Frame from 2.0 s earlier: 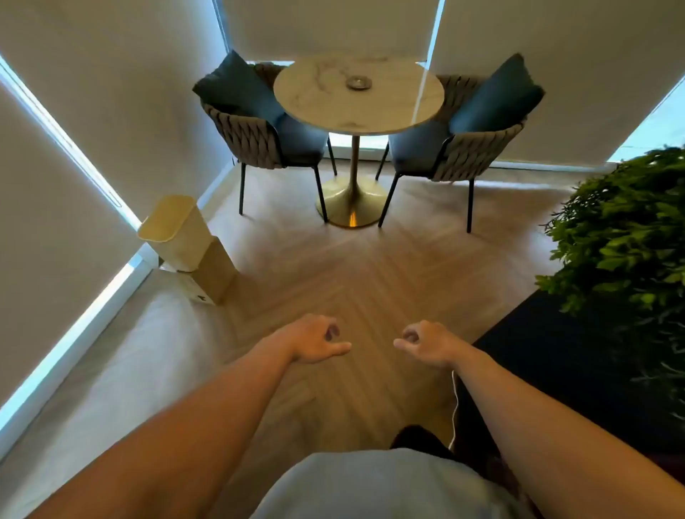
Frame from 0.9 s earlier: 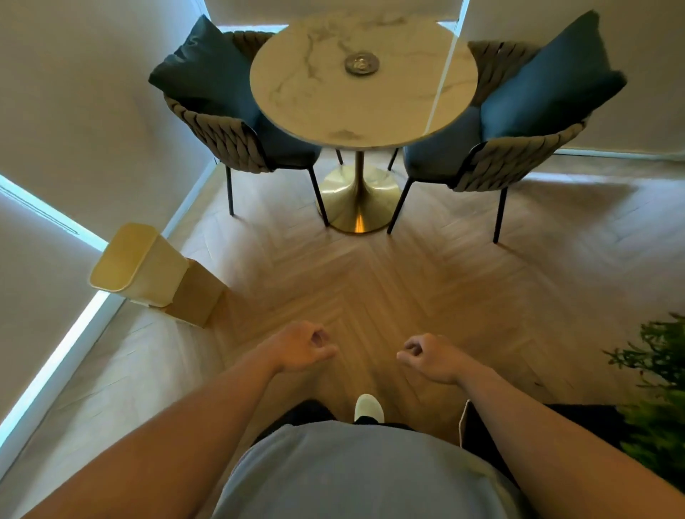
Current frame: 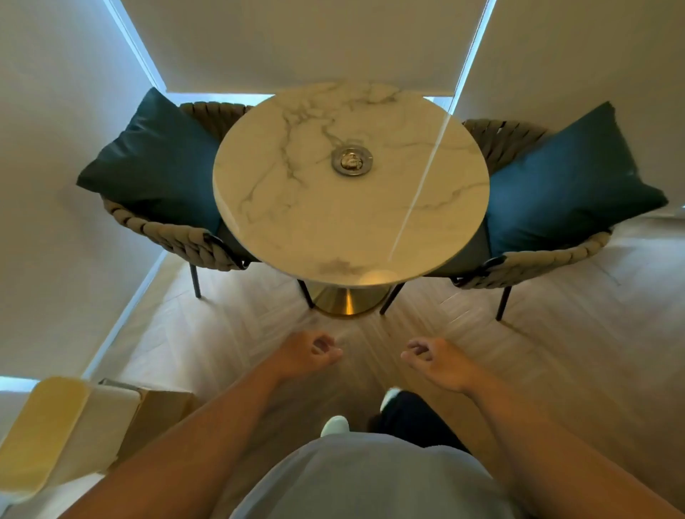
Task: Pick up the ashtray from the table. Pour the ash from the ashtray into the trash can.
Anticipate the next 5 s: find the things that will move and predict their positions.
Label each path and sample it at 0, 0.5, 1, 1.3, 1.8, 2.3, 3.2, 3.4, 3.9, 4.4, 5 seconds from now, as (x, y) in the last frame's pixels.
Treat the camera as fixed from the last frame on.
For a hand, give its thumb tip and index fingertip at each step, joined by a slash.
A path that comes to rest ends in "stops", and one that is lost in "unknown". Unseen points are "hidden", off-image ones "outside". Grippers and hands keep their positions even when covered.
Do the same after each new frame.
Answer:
round metal ashtray: (351, 161) (351, 161) (351, 161) (351, 161) (351, 161) (349, 158) (341, 158) (335, 162) (326, 176) (347, 196) (330, 223)
left hand: (340, 351)/(334, 342) (353, 250)/(347, 250) (343, 211)/(338, 215) (328, 191)/(324, 193) (338, 168)/(327, 159) (350, 163)/(340, 140) (343, 166)/(335, 135) (332, 173)/(325, 144) (317, 189)/(317, 155) (348, 218)/(333, 176) (346, 247)/(308, 206)
right hand: (400, 353)/(404, 344) (394, 246)/(395, 245) (378, 207)/(381, 212) (363, 190)/(370, 195) (371, 159)/(370, 165) (371, 158)/(368, 159) (355, 175)/(358, 147) (350, 181)/(351, 150) (335, 197)/(343, 163) (366, 215)/(362, 175) (358, 237)/(335, 197)

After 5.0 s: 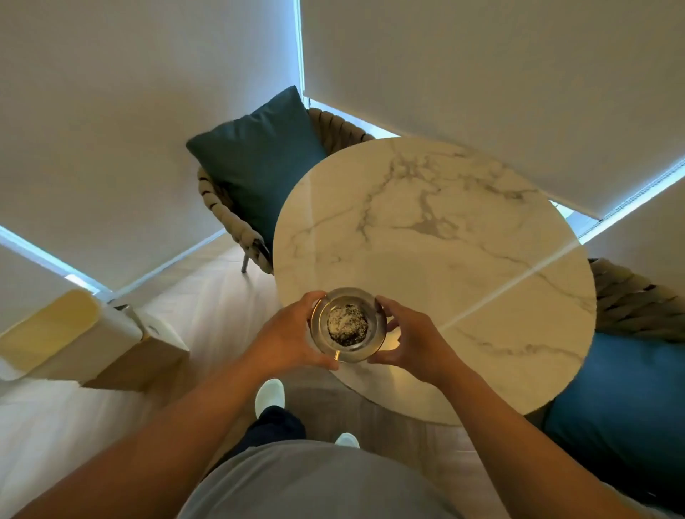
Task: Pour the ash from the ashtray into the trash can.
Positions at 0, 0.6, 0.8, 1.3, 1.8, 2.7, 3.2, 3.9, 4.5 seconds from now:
round metal ashtray: (348, 324) (210, 316) (154, 316) (27, 341) outside outside (29, 333) (60, 328) (46, 329)
left hand: (342, 370)/(334, 295) (206, 355)/(184, 291) (146, 356)/(123, 292) (15, 384)/outside outside outside (8, 359)/outside (23, 364)/outside (36, 368)/outside
right hand: (365, 362)/(368, 300) (221, 340)/(215, 290) (159, 336)/(157, 286) (42, 360)/(20, 307) outside (9, 304)/(12, 308) (45, 315)/(46, 319) (68, 312)/(66, 315) (54, 321)/(54, 321)

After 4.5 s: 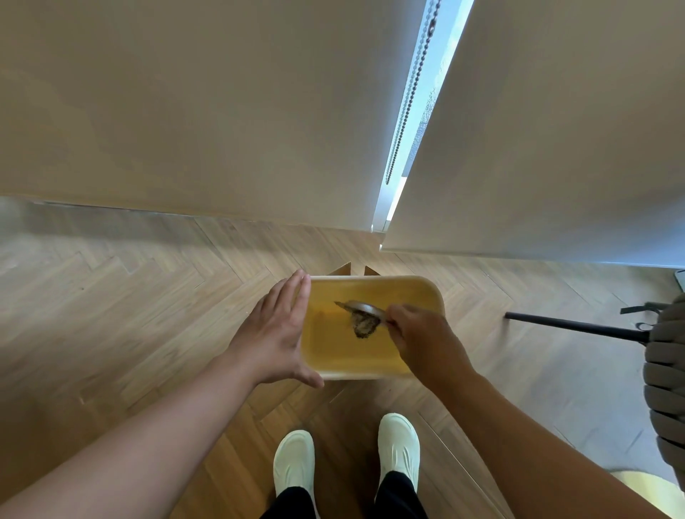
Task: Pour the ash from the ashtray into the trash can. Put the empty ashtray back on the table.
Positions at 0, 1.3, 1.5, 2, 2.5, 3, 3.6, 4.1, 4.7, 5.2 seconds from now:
round metal ashtray: (362, 311) (367, 328) (366, 322) (358, 314) (363, 343) outside hidden hidden hidden hidden
left hand: (328, 383)/(308, 270) (327, 382)/(307, 271) (333, 377)/(308, 269) (366, 354)/(342, 276) (356, 425)/(351, 292) unknown
right hand: (388, 324)/(388, 324) (393, 333)/(392, 333) (399, 331)/(398, 324) (394, 322)/(390, 322) (405, 352)/(419, 292) outside unknown

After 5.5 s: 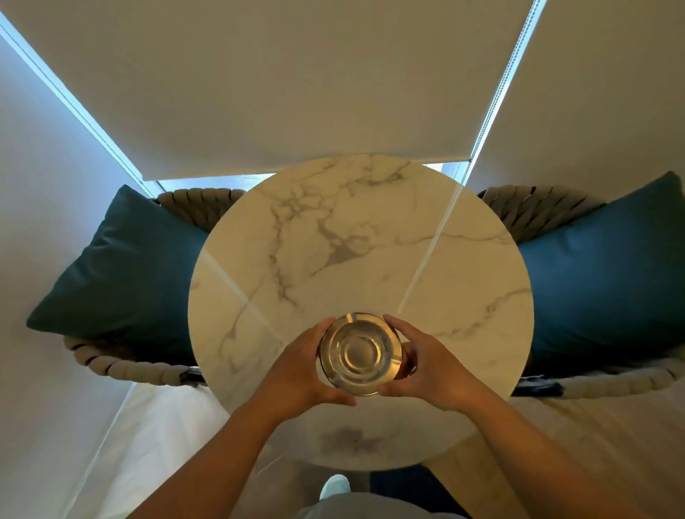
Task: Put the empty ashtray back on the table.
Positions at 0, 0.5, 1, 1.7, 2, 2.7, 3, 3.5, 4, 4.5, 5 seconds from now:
round metal ashtray: (361, 353) (359, 293) (351, 286) (356, 282) stops
left hand: (360, 409)/(344, 319) (358, 331)/(346, 271) (347, 313)/(340, 272) (350, 318)/(333, 276) (355, 314)/(334, 275) (363, 308)/(336, 276) (354, 311)/(339, 268) (353, 311)/(340, 267) (360, 309)/(337, 276) (360, 304)/(336, 274) (361, 305)/(339, 266)
right hand: (379, 395)/(383, 316) (373, 326)/(378, 269) (354, 312)/(370, 265) (374, 298)/(385, 262) (373, 298)/(379, 260) (368, 301)/(373, 265) (367, 305)/(377, 271) (366, 307)/(378, 270) (365, 305)/(373, 261) (361, 302)/(373, 261) (359, 306)/(373, 264)

